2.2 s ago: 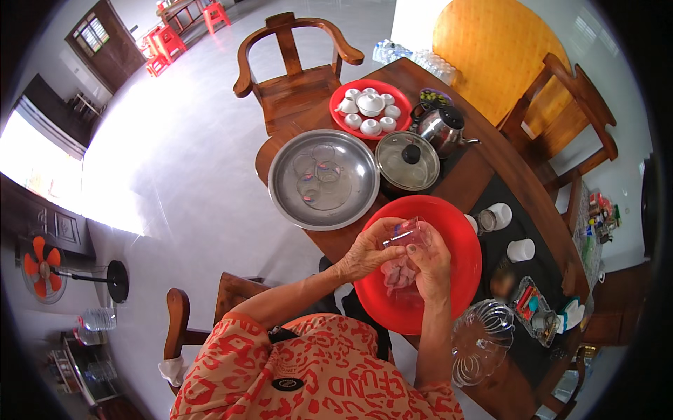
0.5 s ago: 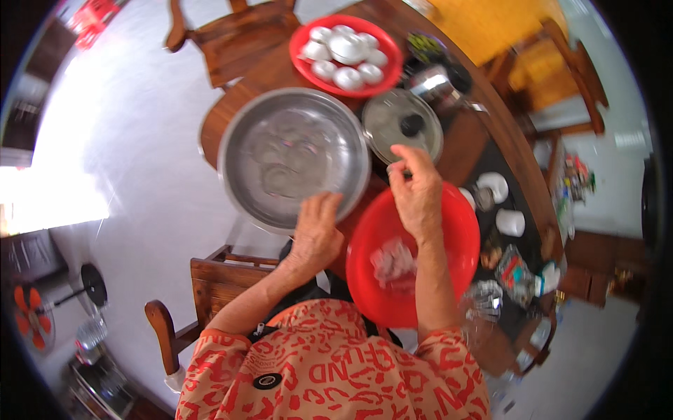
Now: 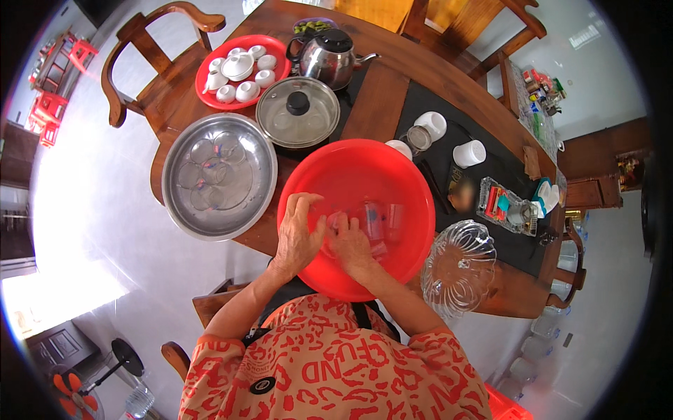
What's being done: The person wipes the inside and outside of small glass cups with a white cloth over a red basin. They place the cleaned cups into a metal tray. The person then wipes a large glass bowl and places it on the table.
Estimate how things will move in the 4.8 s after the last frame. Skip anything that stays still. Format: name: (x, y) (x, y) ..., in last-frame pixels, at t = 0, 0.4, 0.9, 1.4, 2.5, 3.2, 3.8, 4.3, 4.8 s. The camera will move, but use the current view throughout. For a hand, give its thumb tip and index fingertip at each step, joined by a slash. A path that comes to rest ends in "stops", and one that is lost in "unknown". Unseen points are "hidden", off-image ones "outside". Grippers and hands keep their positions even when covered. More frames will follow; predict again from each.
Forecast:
small clear glass cup: (372, 219) (372, 219) (364, 209) (327, 214) (335, 213) (340, 215) (329, 207) (338, 213) (348, 222)
white cloth: (336, 222) (370, 246) (398, 231) (352, 198) (336, 221) (347, 218) (354, 206) (349, 195) (357, 209)
left hand: (320, 221)/(318, 199) (350, 222)/(341, 203) (367, 216)/(350, 196) (319, 201)/(331, 198) (320, 191)/(345, 195) (321, 189)/(343, 192) (312, 182)/(327, 185) (319, 184)/(346, 185) (365, 239)/(359, 198)
right hand: (332, 240)/(328, 227) (377, 251)/(371, 236) (407, 239)/(409, 222) (350, 211)/(346, 196) (346, 236)/(341, 220) (354, 230)/(357, 215) (357, 213)/(353, 199) (353, 199)/(352, 183) (362, 212)/(356, 199)

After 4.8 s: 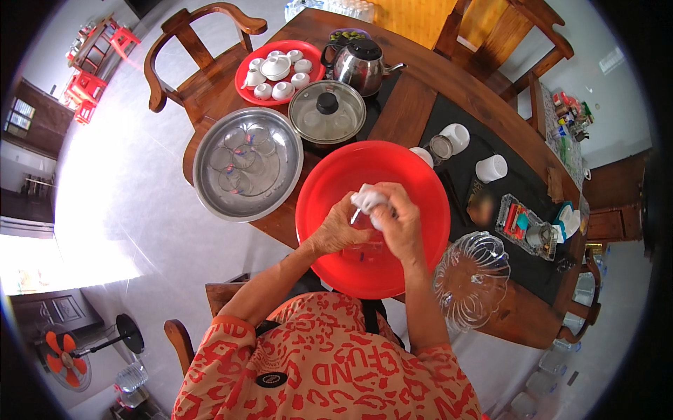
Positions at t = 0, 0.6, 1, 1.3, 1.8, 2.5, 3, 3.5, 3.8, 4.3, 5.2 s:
small clear glass cup: (361, 215) (359, 218) (349, 201) (349, 197) (359, 205) (359, 194) (367, 207) (351, 204) (353, 202) (356, 200) (359, 216)
white cloth: (370, 202) (362, 204) (371, 196) (367, 209) (369, 181) (379, 199) (378, 179) (372, 186) (381, 212) (375, 213) (377, 222)
left hand: (377, 236)/(376, 197) (372, 236)/(371, 205) (351, 189)/(354, 186) (345, 185)/(355, 183) (344, 185)/(366, 184) (342, 171)/(369, 175) (355, 180)/(377, 184) (331, 176)/(347, 184) (332, 176)/(348, 186) (345, 178)/(351, 184) (360, 235)/(362, 201)
right hand: (376, 208)/(371, 194) (370, 212)/(362, 198) (371, 202)/(370, 192) (372, 226)/(368, 206) (375, 194)/(372, 176) (382, 217)/(382, 200) (385, 193)/(387, 175) (379, 199)/(377, 182) (380, 222)/(376, 202) (378, 229)/(369, 213) (380, 236)/(375, 216)

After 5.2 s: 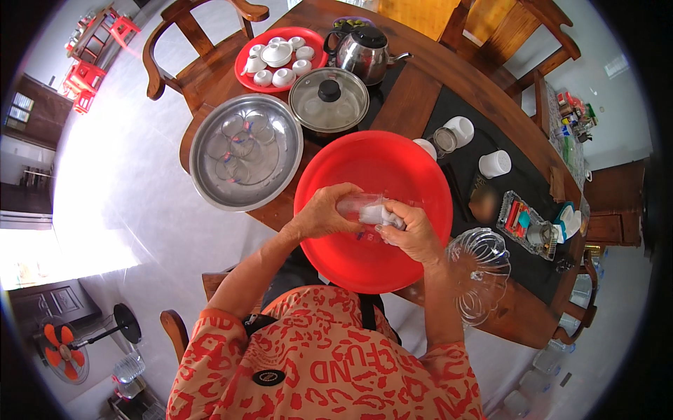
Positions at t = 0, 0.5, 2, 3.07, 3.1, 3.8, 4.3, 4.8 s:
small clear glass cup: (361, 208) (363, 212) (354, 200) (362, 196) (362, 196) (366, 184) (376, 205) (367, 188)
white cloth: (379, 215) (387, 222) (400, 207) (371, 178) (374, 177) (389, 196) stops
left hand: (361, 228)/(363, 193) (367, 241)/(374, 200) (362, 225)/(360, 184) (355, 182)/(371, 183) (355, 182)/(372, 183) (345, 180)/(363, 172) (353, 184)/(375, 186) (339, 215)/(335, 191)
right hand: (381, 229)/(376, 209) (393, 236)/(382, 216) (406, 198)/(400, 187) (369, 191)/(369, 164) (372, 187)/(375, 160) (385, 205)/(393, 177) (367, 225)/(385, 180) (368, 207)/(385, 165)

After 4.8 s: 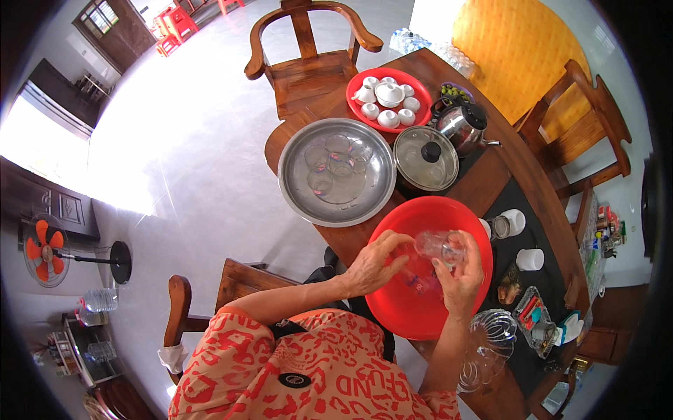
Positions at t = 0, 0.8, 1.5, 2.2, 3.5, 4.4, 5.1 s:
small clear glass cup: (439, 247) (372, 179) (364, 176) stops
small clear glass cup: (419, 281) (419, 281) (419, 281) (419, 281) (423, 255) (427, 246) (422, 258)
white cloth: (443, 259) (443, 259) (443, 259) (432, 240) (441, 257) (439, 262) (452, 244)
left hand: (406, 261)/(411, 239) (372, 228)/(367, 198) (364, 224)/(360, 206) (397, 276)/(406, 256) (416, 230)/(435, 243) (419, 230)/(437, 245) (424, 242)/(436, 255)
right hand: (433, 263)/(458, 233) (366, 195)/(379, 166) (420, 215)/(432, 197) (429, 249)/(428, 238) (430, 270)/(444, 247) (428, 276)/(439, 256) (446, 252)/(452, 235)

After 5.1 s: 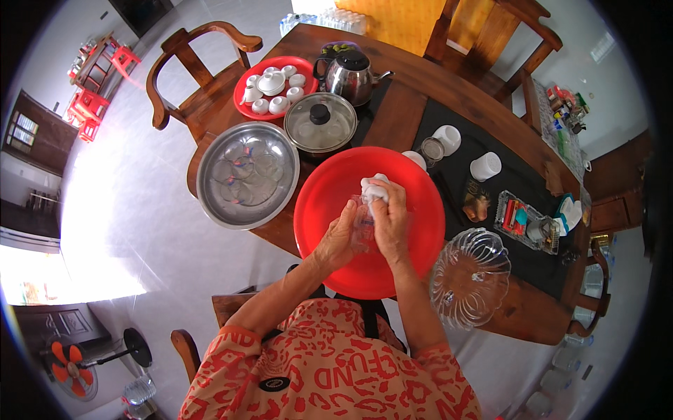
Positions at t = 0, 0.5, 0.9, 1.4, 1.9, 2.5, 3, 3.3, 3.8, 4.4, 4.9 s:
small clear glass cup: (362, 215) (362, 211) (345, 202) (347, 199) (345, 203) (355, 221) (357, 220) (359, 216) stops
white cloth: (374, 189) (380, 202) (359, 220) (363, 214) (369, 221) (373, 223) (377, 223) (378, 213) (375, 212) (370, 208) (374, 213)
left hand: (350, 200)/(373, 207) (364, 209)/(367, 206) (337, 193)/(353, 192) (350, 195)/(356, 187) (356, 221)/(345, 186) (363, 235)/(366, 205) (368, 236)/(367, 204) (340, 192)/(352, 210) (332, 188)/(346, 203) (336, 188)/(344, 203) (338, 190)/(346, 204)
right hand: (374, 200)/(372, 181) (385, 207)/(384, 190) (355, 232)/(358, 213) (362, 223)/(358, 213) (375, 227)/(369, 219) (383, 233)/(372, 223) (382, 229)/(377, 217) (376, 224)/(378, 207) (372, 216)/(376, 194) (372, 211)/(378, 191) (371, 220)/(371, 208)

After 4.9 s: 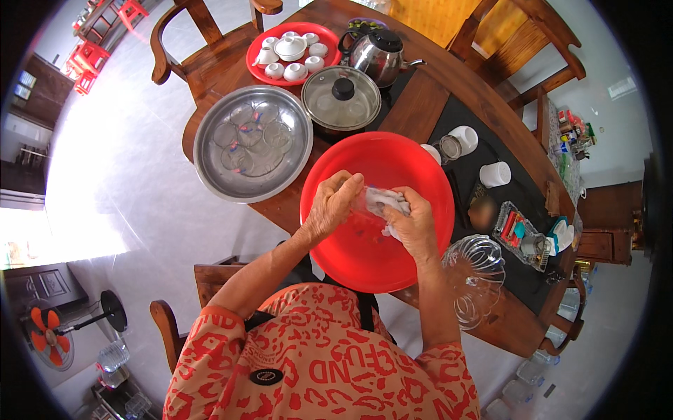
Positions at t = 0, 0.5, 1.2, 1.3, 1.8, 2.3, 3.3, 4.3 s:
small clear glass cup: (374, 201) (375, 197) (371, 199) (372, 203) (369, 204) (372, 212) (350, 208) (375, 186)
white cloth: (389, 205) (391, 209) (392, 213) (390, 219) (385, 207) (378, 219) (356, 211) (398, 193)
left hand: (355, 174)/(359, 190) (356, 170)/(359, 187) (349, 176)/(358, 187) (351, 175)/(359, 187) (351, 177)/(354, 194) (357, 184)/(357, 199) (340, 176)/(363, 190) (349, 172)/(377, 190)
right hand: (383, 211)/(385, 198) (392, 213)/(395, 189) (396, 217)/(395, 193) (390, 226)/(387, 205) (393, 216)/(388, 201) (387, 232)/(375, 208) (364, 230)/(360, 210) (402, 201)/(406, 184)

